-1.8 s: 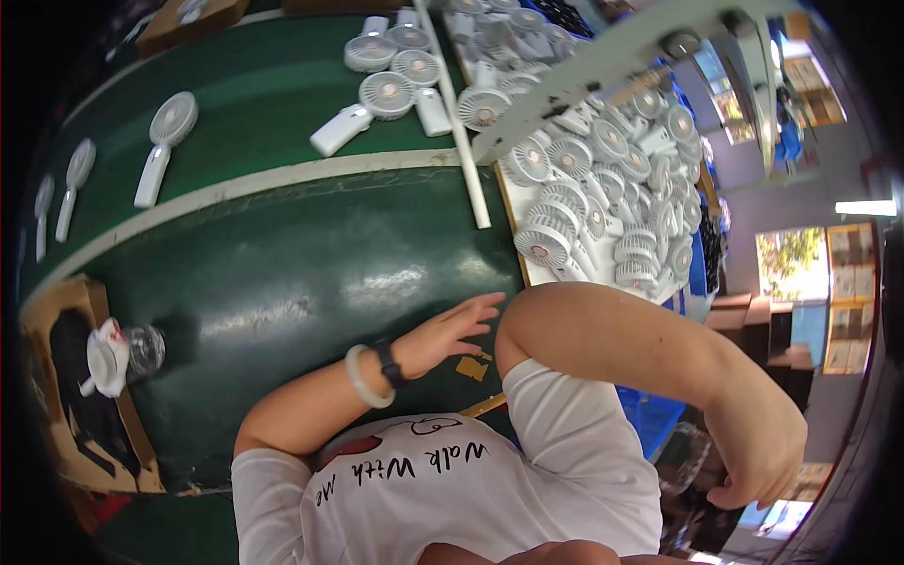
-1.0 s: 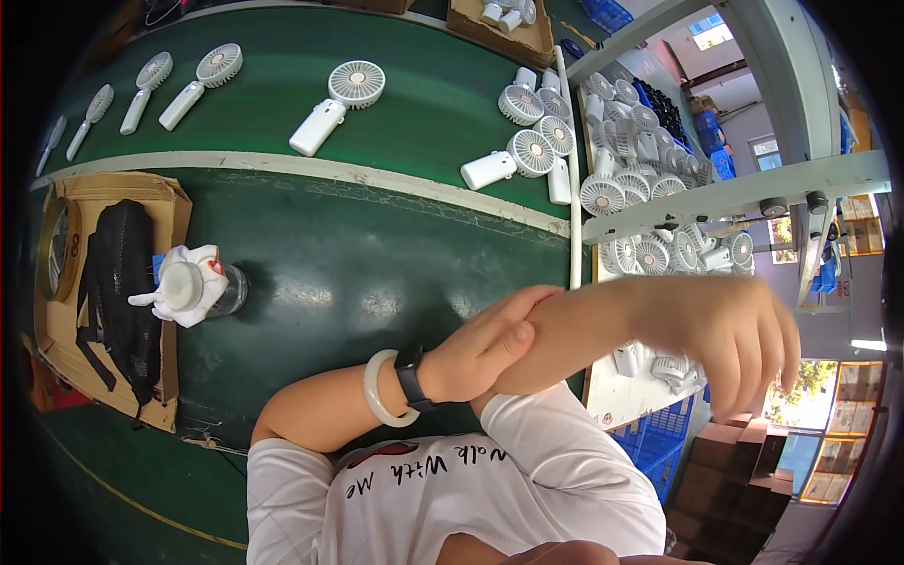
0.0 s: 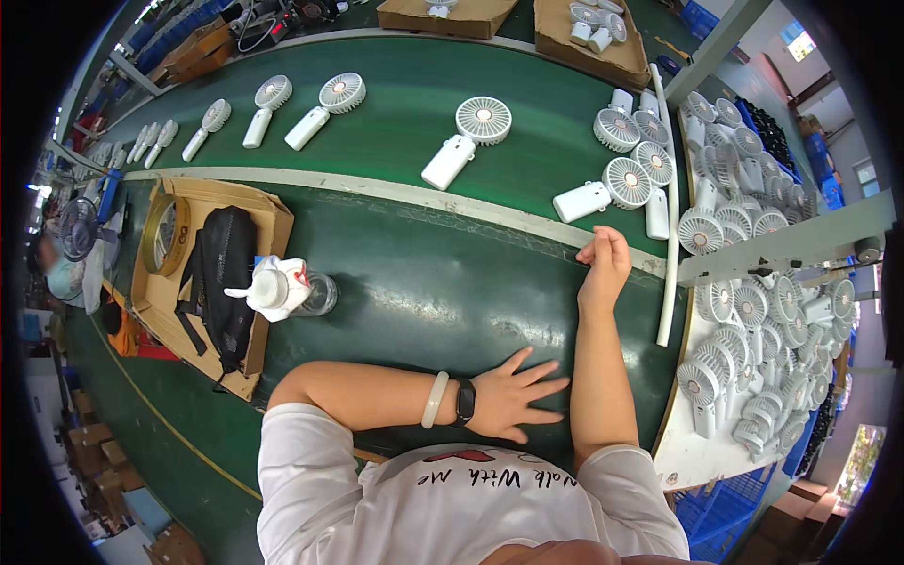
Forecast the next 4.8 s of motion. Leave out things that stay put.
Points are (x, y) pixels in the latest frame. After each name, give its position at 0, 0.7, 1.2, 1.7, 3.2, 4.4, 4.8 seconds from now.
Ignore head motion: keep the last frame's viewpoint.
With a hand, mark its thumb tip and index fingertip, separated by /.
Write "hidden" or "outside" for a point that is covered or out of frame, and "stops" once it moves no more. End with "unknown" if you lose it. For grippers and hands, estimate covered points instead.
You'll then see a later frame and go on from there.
white handheld fan: (470, 138) (493, 137) (487, 222) (480, 225) (487, 216) (500, 214) (490, 218)
white handheld fan: (607, 189) (607, 189) (607, 189) (607, 189) (575, 223) (557, 234) (556, 238)
left hand: (520, 441)/(558, 417) (480, 162)/(466, 137) (458, 248)/(498, 246) (500, 263)/(500, 240) (489, 265)/(490, 244) (509, 287)/(493, 242) (502, 296)/(498, 272)
right hand: (600, 232)/(594, 228) (574, 229)/(559, 229) (575, 229)/(562, 229) (565, 232)/(563, 226) (601, 253)/(560, 226) (548, 262)/(545, 240) (545, 265)/(543, 243)

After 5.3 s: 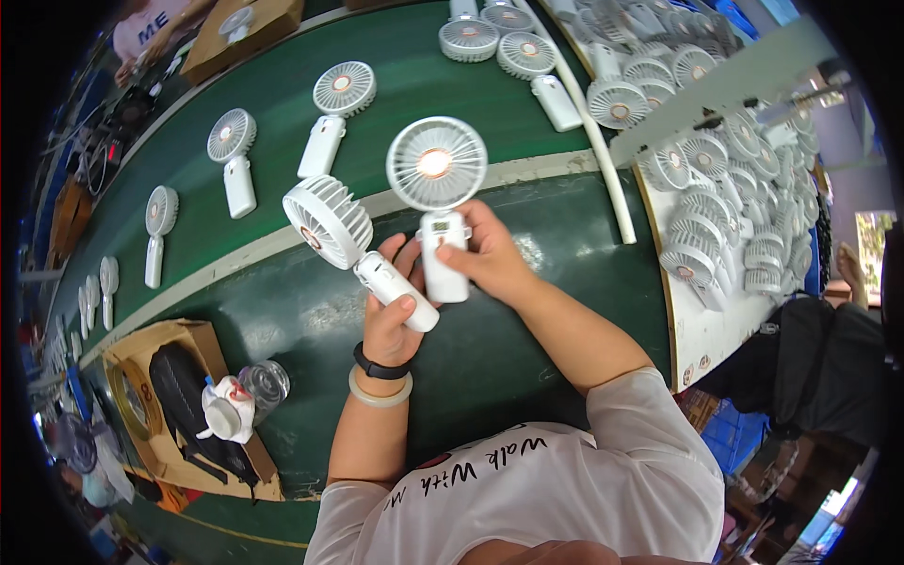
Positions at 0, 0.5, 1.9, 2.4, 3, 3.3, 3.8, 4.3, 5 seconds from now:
white handheld fan: (356, 251) (366, 243) (339, 253) (346, 255) (351, 254) (352, 255) (585, 263) (717, 225) hidden
white handheld fan: (441, 203) (410, 219) (371, 222) (381, 223) (387, 224) (390, 229) (615, 298) (713, 245) hidden
white handheld fan: (537, 73) (537, 73) (465, 161) (456, 181) (460, 180) (448, 182) (444, 189) (462, 187) (273, 459)
left hand: (411, 300)/(402, 238) (401, 298)/(401, 242) (393, 302)/(384, 233) (398, 311)/(390, 236) (403, 311)/(394, 234) (389, 317)/(403, 238) (569, 390)/(563, 298) (479, 237)/(474, 222) (331, 490)/(303, 442)
right hand: (438, 249)/(439, 212) (431, 245)/(414, 227) (508, 183)/(448, 175) (509, 184)/(434, 193) (492, 190)/(437, 190) (482, 204)/(439, 201) (590, 324)/(580, 265) (722, 263)/(746, 236) (240, 393)/(217, 351)

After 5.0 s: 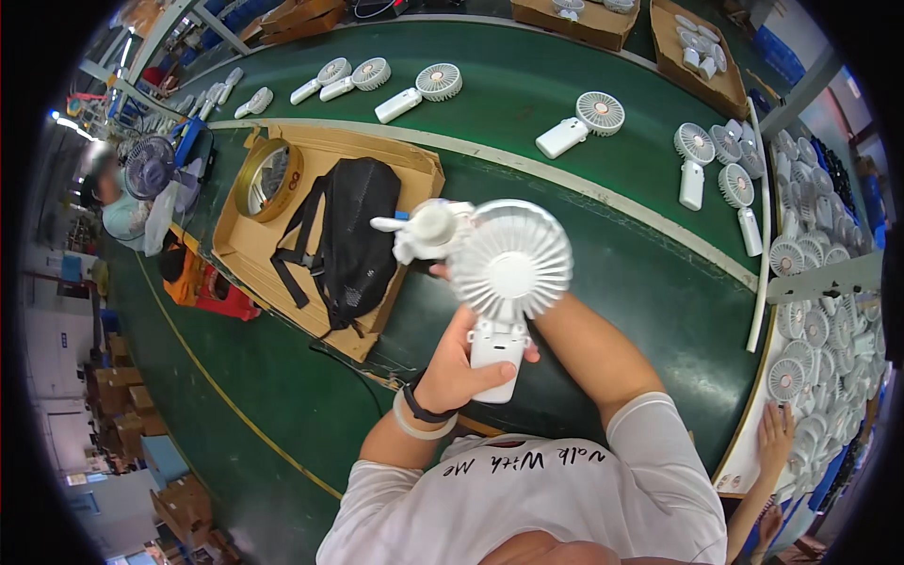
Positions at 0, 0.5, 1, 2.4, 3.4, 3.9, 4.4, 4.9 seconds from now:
white handheld fan: (506, 299) (461, 255) (494, 265) (645, 279) (614, 250) (608, 247) (601, 243) (595, 250)
white handheld fan: (585, 121) (585, 121) (585, 121) (585, 121) (662, 149) (661, 200) (676, 208) (675, 216)
clear bottle with white rabbit-shaped lid: (441, 234) (549, 235) (554, 264) (434, 226) stops
left hand: (514, 363)/(512, 313) (501, 302)/(470, 252) (520, 325)/(508, 270) (638, 318)/(640, 288) (611, 280)/(605, 255) (605, 274)/(602, 252) (588, 264)/(603, 250) (572, 257)/(601, 256)
right hand: (457, 245)/(442, 205) (534, 257)/(524, 220) (552, 274)/(549, 240) (581, 289)/(579, 263) (670, 182)/(677, 172) (681, 275)/(650, 239) (680, 261)/(654, 244) (652, 267)/(642, 254)

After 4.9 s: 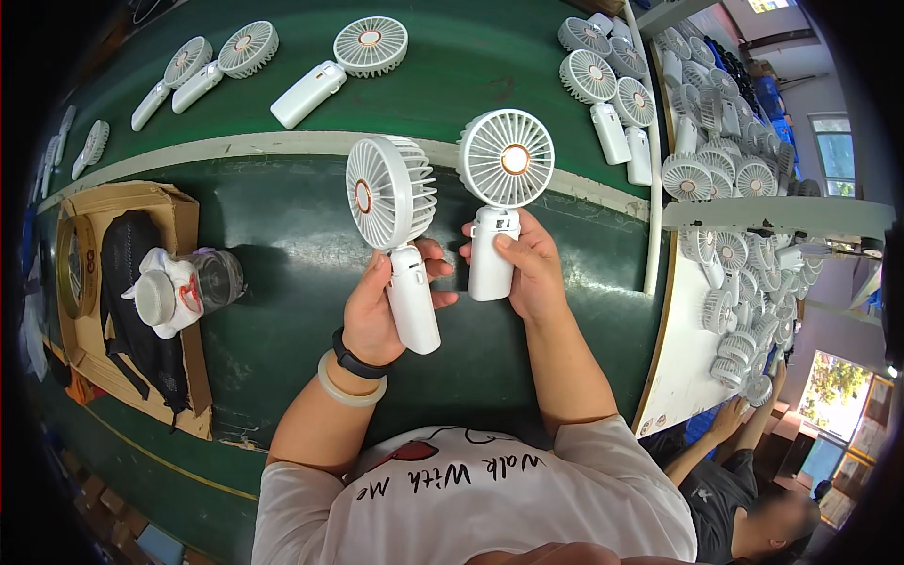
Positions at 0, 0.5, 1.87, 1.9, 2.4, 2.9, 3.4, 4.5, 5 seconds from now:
white handheld fan: (398, 240) (404, 243) (389, 246) (390, 245) (370, 239) (379, 244) (376, 261) (394, 274) (430, 206)
white handheld fan: (501, 201) (493, 208) (440, 242) (440, 242) (419, 228) (428, 234) (427, 243) (439, 234) (478, 208)
white handheld fan: (596, 99) (596, 99) (596, 99) (596, 99) (596, 99) (554, 155) (527, 183) (499, 198) (526, 239)
left hand: (373, 254)/(418, 237) (376, 253)/(420, 246) (367, 249)/(425, 228) (364, 247)/(423, 229) (352, 241)/(423, 225) (356, 253)/(432, 243) (349, 272)/(436, 249) (397, 304)/(426, 226) (448, 326)/(423, 221)
right hand: (499, 235)/(484, 213) (491, 246)/(478, 220) (460, 275)/(459, 242) (460, 274)/(458, 243) (557, 154)/(565, 131) (595, 191)/(537, 165) (551, 204)/(507, 189) (488, 235)/(483, 203) (525, 302)/(468, 219)

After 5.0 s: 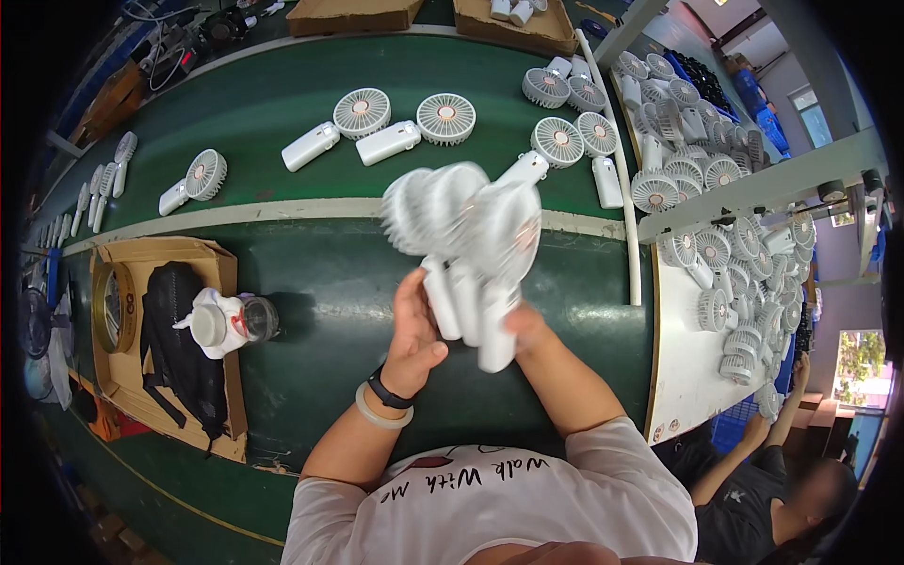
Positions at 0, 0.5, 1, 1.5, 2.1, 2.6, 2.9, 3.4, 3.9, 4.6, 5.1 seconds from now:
white handheld fan: (424, 250) (457, 237) (583, 264) (712, 318) (712, 309) (712, 309) (712, 309) hidden hidden hidden hidden
white handheld fan: (458, 247) (494, 232) (602, 271) (696, 328) (701, 318) (701, 318) (701, 318) hidden hidden hidden hidden
white handheld fan: (503, 268) (531, 247) (625, 307) (679, 339) (684, 327) (684, 327) (684, 327) hidden hidden hidden hidden
white handheld fan: (544, 154) (544, 154) (544, 154) (544, 154) (544, 154) (536, 138) (557, 140) (496, 223) (472, 244) (479, 242) (414, 271)
left hand: (448, 345)/(423, 265) (461, 341)/(450, 273) (457, 338)/(460, 294) (454, 325)/(459, 297) (458, 327)/(462, 301) (458, 334)/(463, 308) (462, 333)/(467, 305) (463, 335)/(466, 305) (459, 329)/(459, 295) (463, 332)/(466, 301) (454, 317)/(440, 279)
right hand: (508, 319)/(460, 260) (563, 263)/(479, 248) (593, 351)/(589, 300) (677, 357)/(709, 336) (594, 325)/(600, 311) (498, 176)/(511, 161) (544, 170)/(567, 159) (536, 242)/(480, 241) (482, 271)/(478, 243) (486, 271)/(479, 244) (454, 298)/(443, 274)

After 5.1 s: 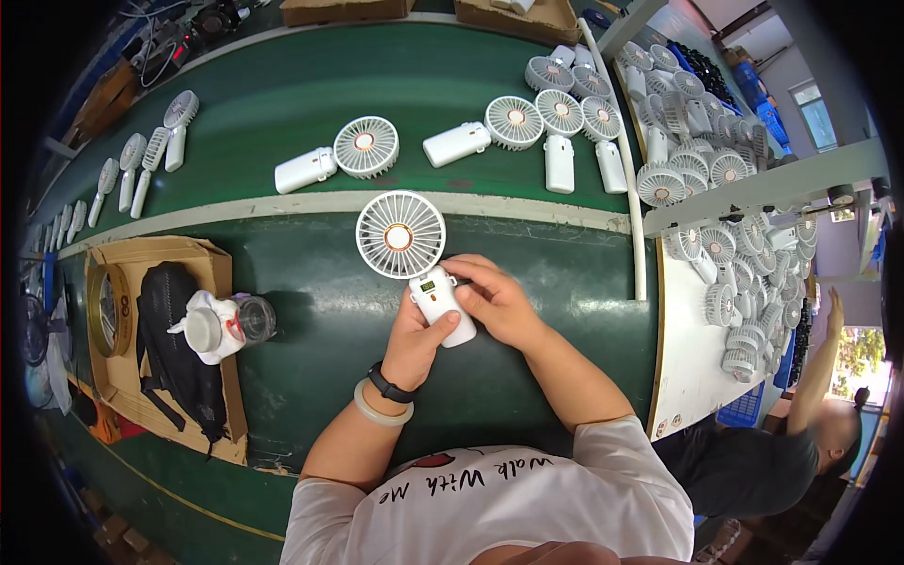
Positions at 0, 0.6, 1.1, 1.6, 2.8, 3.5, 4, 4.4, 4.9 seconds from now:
white handheld fan: (415, 266) (410, 265) (410, 265) (395, 268) (399, 277) (396, 277) (396, 279) (390, 277) (406, 274)
white handheld fan: (490, 130) (482, 123) (482, 164) (480, 223) (475, 235) (469, 242) (472, 240) (435, 256) (428, 265)
left hand: (458, 313)/(443, 272) (450, 312)/(438, 278) (451, 317)/(439, 286) (443, 318)/(437, 291) (443, 325)/(432, 296) (444, 329)/(433, 295) (437, 329)/(429, 283) (428, 324)/(427, 264) (427, 311)/(450, 274)
right hand: (457, 293)/(445, 268) (444, 160)/(455, 141) (519, 188)/(479, 179) (516, 238)/(467, 240) (479, 265)/(467, 244) (472, 273)/(464, 247) (473, 272)/(466, 247) (458, 292)/(449, 260) (472, 252)/(473, 222)

